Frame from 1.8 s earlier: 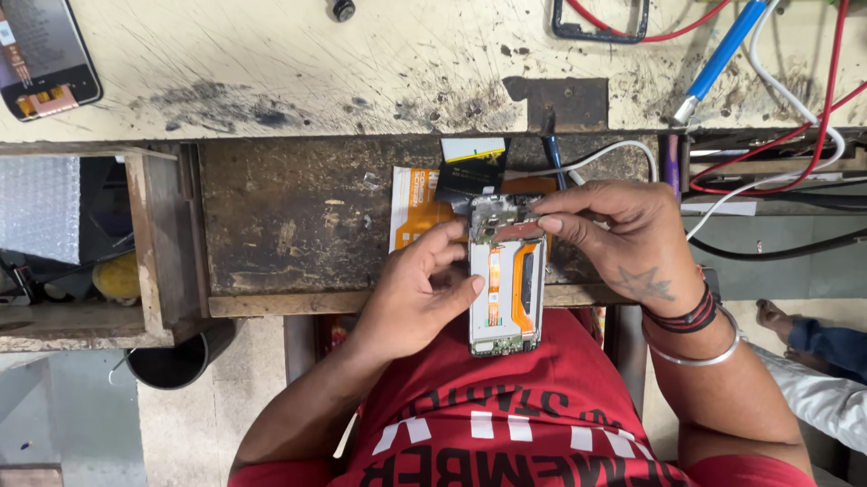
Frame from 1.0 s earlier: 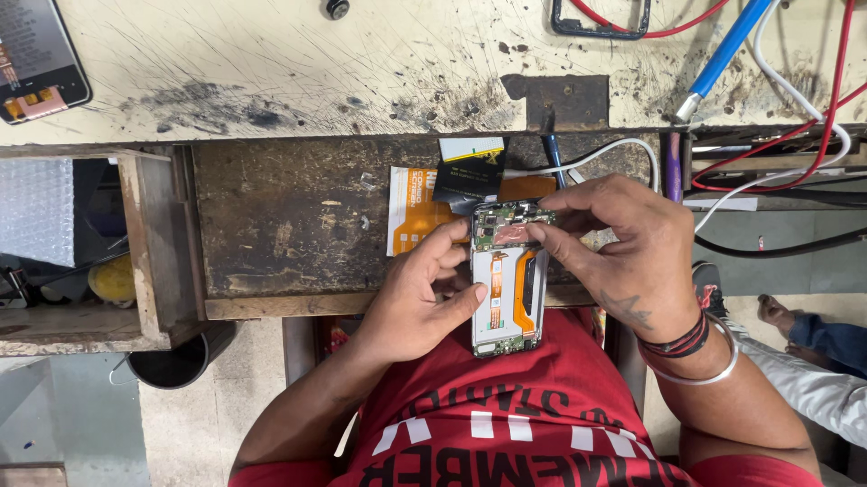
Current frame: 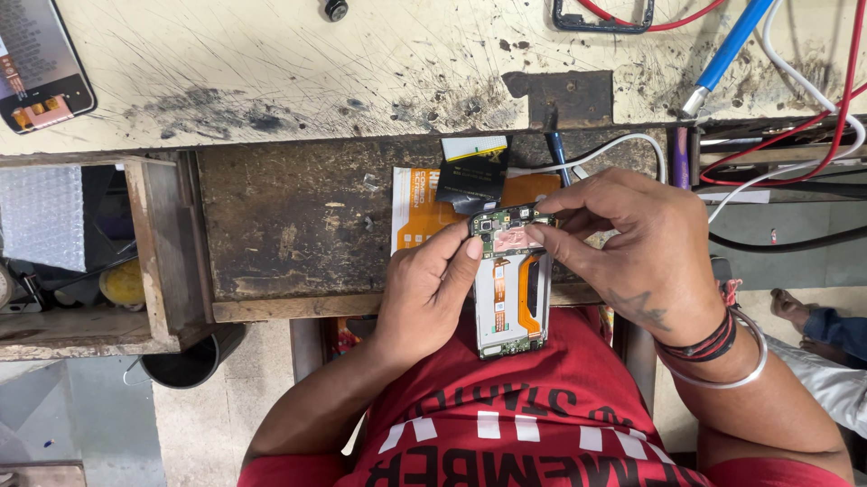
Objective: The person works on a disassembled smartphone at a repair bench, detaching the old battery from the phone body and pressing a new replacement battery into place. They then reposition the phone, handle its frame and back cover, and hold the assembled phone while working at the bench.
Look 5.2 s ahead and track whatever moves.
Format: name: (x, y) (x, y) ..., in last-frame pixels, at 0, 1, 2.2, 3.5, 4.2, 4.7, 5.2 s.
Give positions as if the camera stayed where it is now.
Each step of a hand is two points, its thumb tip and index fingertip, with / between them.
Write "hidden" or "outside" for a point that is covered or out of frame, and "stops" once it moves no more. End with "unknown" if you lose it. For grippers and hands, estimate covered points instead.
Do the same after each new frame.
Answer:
opened smartphone body: (509, 283) (517, 284) (507, 282) (508, 279) (507, 262) (512, 250) (514, 243)
phone motherboard with copper foil: (512, 231) (520, 234) (499, 237) (500, 237) (486, 218) (495, 211) (497, 202)
left hand: (478, 242)/(489, 228) (494, 248)/(503, 238) (502, 245)/(504, 232) (505, 242)/(510, 229) (483, 225)/(497, 211) (489, 219)/(498, 205) (492, 209)/(500, 194)
right hand: (533, 236)/(548, 204) (537, 232)/(540, 215) (544, 241)/(521, 206) (530, 248)/(535, 205) (530, 253)/(536, 218) (513, 271)/(497, 236) (502, 289)/(498, 230)

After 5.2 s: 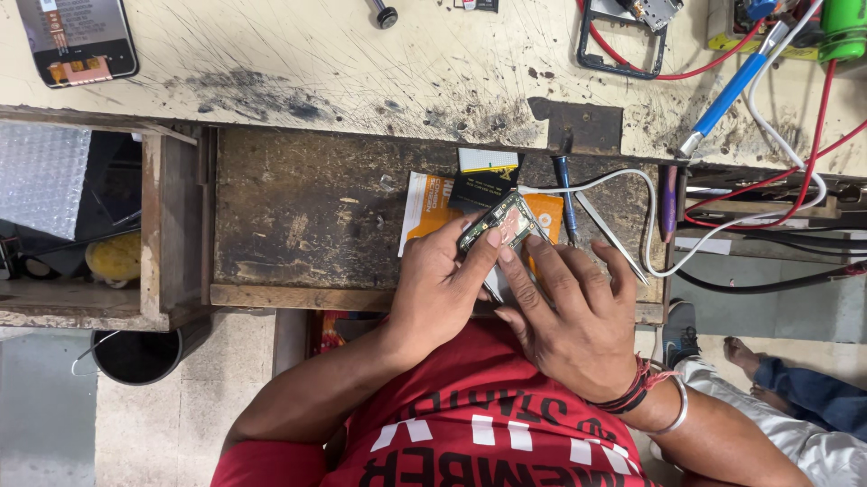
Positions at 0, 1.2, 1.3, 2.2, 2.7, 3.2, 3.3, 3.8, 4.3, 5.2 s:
opened smartphone body: (515, 264) (516, 259) (517, 258) (509, 253) (512, 257) (513, 238) (518, 240) (532, 250) (535, 240) (535, 237)
phone motherboard with copper foil: (503, 226) (502, 224) (501, 222) (492, 217) (496, 224) (456, 212) (464, 217) (465, 275) stops
left hand: (499, 232)/(505, 219) (500, 231)/(509, 218) (500, 231)/(508, 216) (490, 226)/(501, 212) (490, 234)/(500, 220) (456, 223)/(470, 197) (467, 232)/(474, 202) (494, 289)/(487, 233) (498, 283)/(481, 233) (502, 284)/(488, 237)
right hand: (500, 306)/(503, 251) (492, 309)/(506, 246) (494, 308)/(505, 247) (496, 308)/(498, 246) (491, 308)/(492, 255) (563, 279)/(589, 225) (567, 268)/(582, 223) (593, 232)/(620, 185) (583, 239)/(630, 173) (524, 276)/(635, 169)

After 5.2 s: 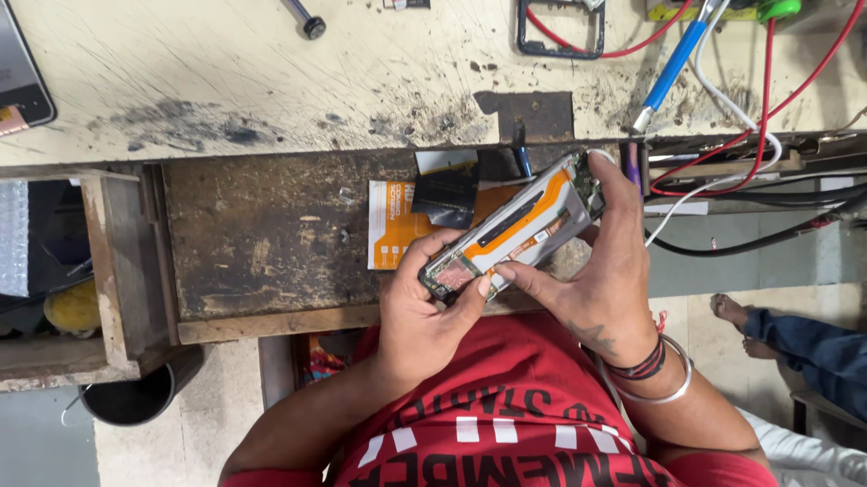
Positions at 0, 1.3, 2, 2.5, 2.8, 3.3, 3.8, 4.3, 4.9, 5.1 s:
opened smartphone body: (512, 233) (486, 254) (431, 256) (360, 247) (347, 243) (351, 246) (352, 244) (354, 244) (413, 237) (418, 238)
phone motherboard with copper foil: (451, 275) (432, 288) (369, 244) (317, 197) (303, 195) (315, 197) (318, 193) (319, 193) (389, 183) (394, 185)
white phone battery with yellow edges: (446, 162) (446, 162) (446, 162) (446, 162) (446, 162) (445, 163) (443, 164) (516, 171) (445, 248) (431, 256)
black SuperX card: (446, 193) (446, 193) (446, 193) (446, 193) (446, 193) (404, 171) (444, 180) (453, 179) stops
left hand: (484, 282)/(466, 236) (462, 295)/(448, 252) (360, 278)/(374, 262) (293, 254)/(372, 198) (284, 252)/(357, 197) (290, 257)/(367, 200) (291, 252)/(370, 198) (294, 249)/(371, 195) (357, 242)/(429, 205) (355, 247)/(452, 212)
right hand: (505, 271)/(601, 158) (470, 299)/(542, 180) (510, 265)/(507, 229) (451, 281)/(441, 248) (447, 183)/(449, 153) (457, 176)/(459, 152) (468, 188)/(454, 162) (538, 186)/(519, 179) (481, 273)/(469, 263) (467, 279)/(455, 269)

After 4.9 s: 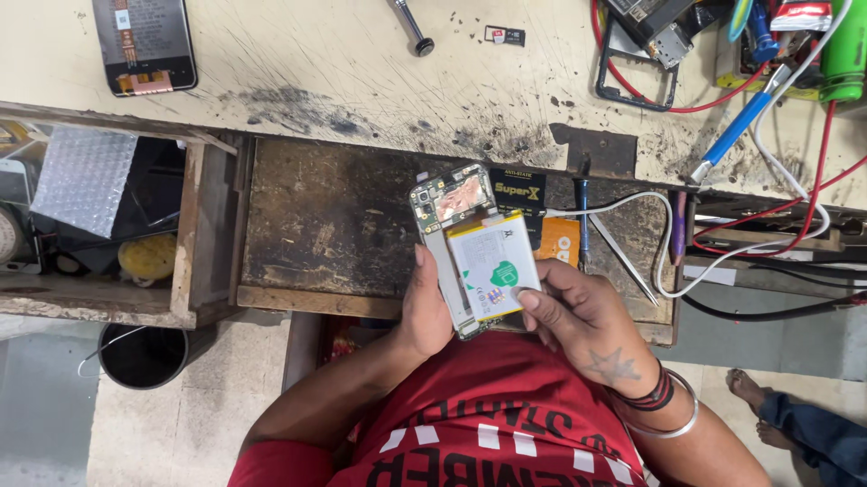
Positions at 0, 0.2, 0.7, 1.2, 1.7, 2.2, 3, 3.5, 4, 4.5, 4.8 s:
opened smartphone body: (465, 252) (472, 252) (468, 254) (473, 260) (492, 273) (493, 278) (519, 311) (516, 313) stops
phone motherboard with copper foil: (451, 199) (460, 201) (452, 202) (459, 211) (484, 223) (490, 226) (529, 268) (527, 276) (525, 280) stops
white phone battery with yellow edges: (494, 266) (481, 271) (475, 274) (479, 279) (489, 291) (490, 297) (514, 328) (511, 333) stops
left hand: (414, 247)/(482, 225) (416, 250)/(506, 235) (456, 249)/(495, 222) (462, 254)/(501, 228) (485, 275)/(507, 261) (487, 280)/(507, 263) (521, 310)/(533, 282) (497, 269)/(510, 253) (501, 273)/(510, 259) (516, 294)/(513, 261) (515, 293)/(515, 263)
right hand: (524, 296)/(511, 285) (510, 299)/(498, 289) (509, 307)/(527, 266) (575, 270)/(590, 248) (496, 304)/(503, 240) (496, 303)/(503, 242) (535, 271)/(533, 253) (527, 280)/(526, 261) (524, 285)/(524, 268) (527, 289)/(525, 270) (541, 276)/(529, 272)

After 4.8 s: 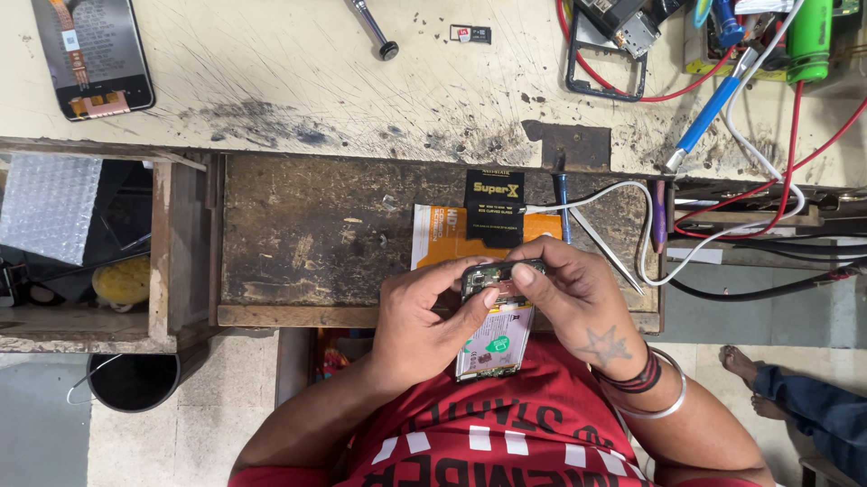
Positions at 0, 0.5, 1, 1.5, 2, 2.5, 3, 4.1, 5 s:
opened smartphone body: (496, 318) (497, 320) (496, 319) (478, 308) (487, 284) (453, 268) (467, 270) (480, 278) (476, 274)
phone motherboard with copper foil: (501, 284) (504, 284) (502, 285) (476, 267) (456, 250) (403, 256) (416, 264) (430, 269) (434, 269)
white phone battery with yellow edges: (493, 340) (494, 343) (494, 342) (482, 329) (497, 301) (471, 275) (483, 271) (495, 280) (495, 274)
left hand: (494, 293)/(492, 262) (496, 293)/(493, 260) (493, 292)/(491, 264) (469, 275)/(467, 248) (456, 262)/(442, 235) (410, 263)/(410, 247) (422, 271)/(413, 242) (440, 287)/(416, 231) (444, 285)/(456, 243)
right hand: (521, 273)/(509, 270) (510, 270)/(515, 269) (510, 279)/(512, 272) (513, 290)/(500, 273) (510, 293)/(499, 265) (554, 231)/(545, 210) (562, 263)/(558, 237) (529, 322)/(529, 288) (544, 260)/(538, 233)

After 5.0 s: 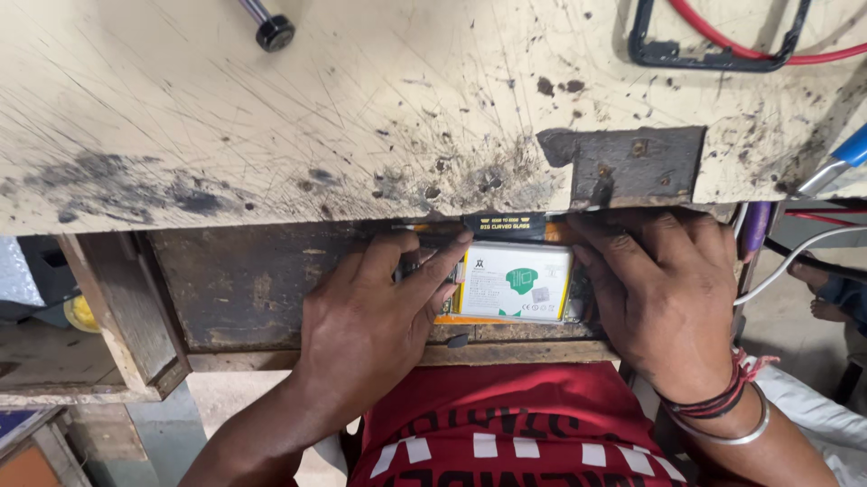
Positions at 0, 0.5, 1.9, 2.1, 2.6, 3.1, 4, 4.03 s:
phone motherboard with copper foil: (436, 277) (446, 272) (448, 262) (448, 261) (448, 261) (430, 257) (438, 261) (438, 261)
left hand: (450, 297)/(462, 246) (451, 292)/(452, 239) (454, 281)/(451, 232) (456, 278)/(451, 225) (458, 279)/(455, 229) (458, 277)/(465, 238) (456, 283)/(473, 244) (456, 282)/(473, 244)
right hand: (583, 253)/(577, 221) (583, 248)/(580, 233) (573, 241)/(571, 221) (568, 235)/(569, 213) (578, 255)/(580, 236) (576, 254)/(589, 237) (582, 246)/(586, 230) (582, 246)/(586, 230)

